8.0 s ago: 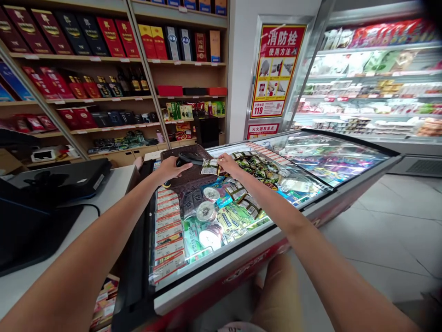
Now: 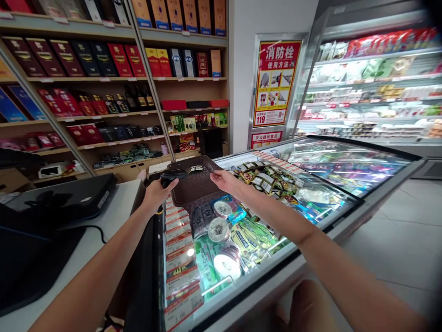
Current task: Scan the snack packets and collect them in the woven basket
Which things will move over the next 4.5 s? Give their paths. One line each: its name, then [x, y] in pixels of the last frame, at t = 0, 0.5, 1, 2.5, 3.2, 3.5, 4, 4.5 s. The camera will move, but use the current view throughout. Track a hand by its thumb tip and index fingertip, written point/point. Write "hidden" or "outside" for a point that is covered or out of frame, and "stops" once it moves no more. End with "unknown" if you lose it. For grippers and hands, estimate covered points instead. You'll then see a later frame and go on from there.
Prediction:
black handheld barcode scanner: [171, 177] [158, 176] [163, 174] [181, 249] [200, 266] [217, 282] stops
small dark snack packet with white label: [197, 169] hidden hidden [297, 196] hidden hidden hidden hidden
left hand: [179, 180]/[172, 188] [167, 183]/[161, 191] [173, 179]/[167, 186] [200, 243]/[197, 232] unknown

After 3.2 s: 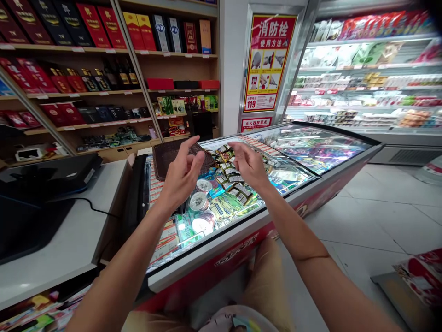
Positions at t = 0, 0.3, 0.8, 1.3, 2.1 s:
right hand: [236, 149]/[228, 147] [234, 148]/[233, 128] [228, 165]/[220, 150] [225, 169]/[224, 172] [206, 127]/[210, 149]

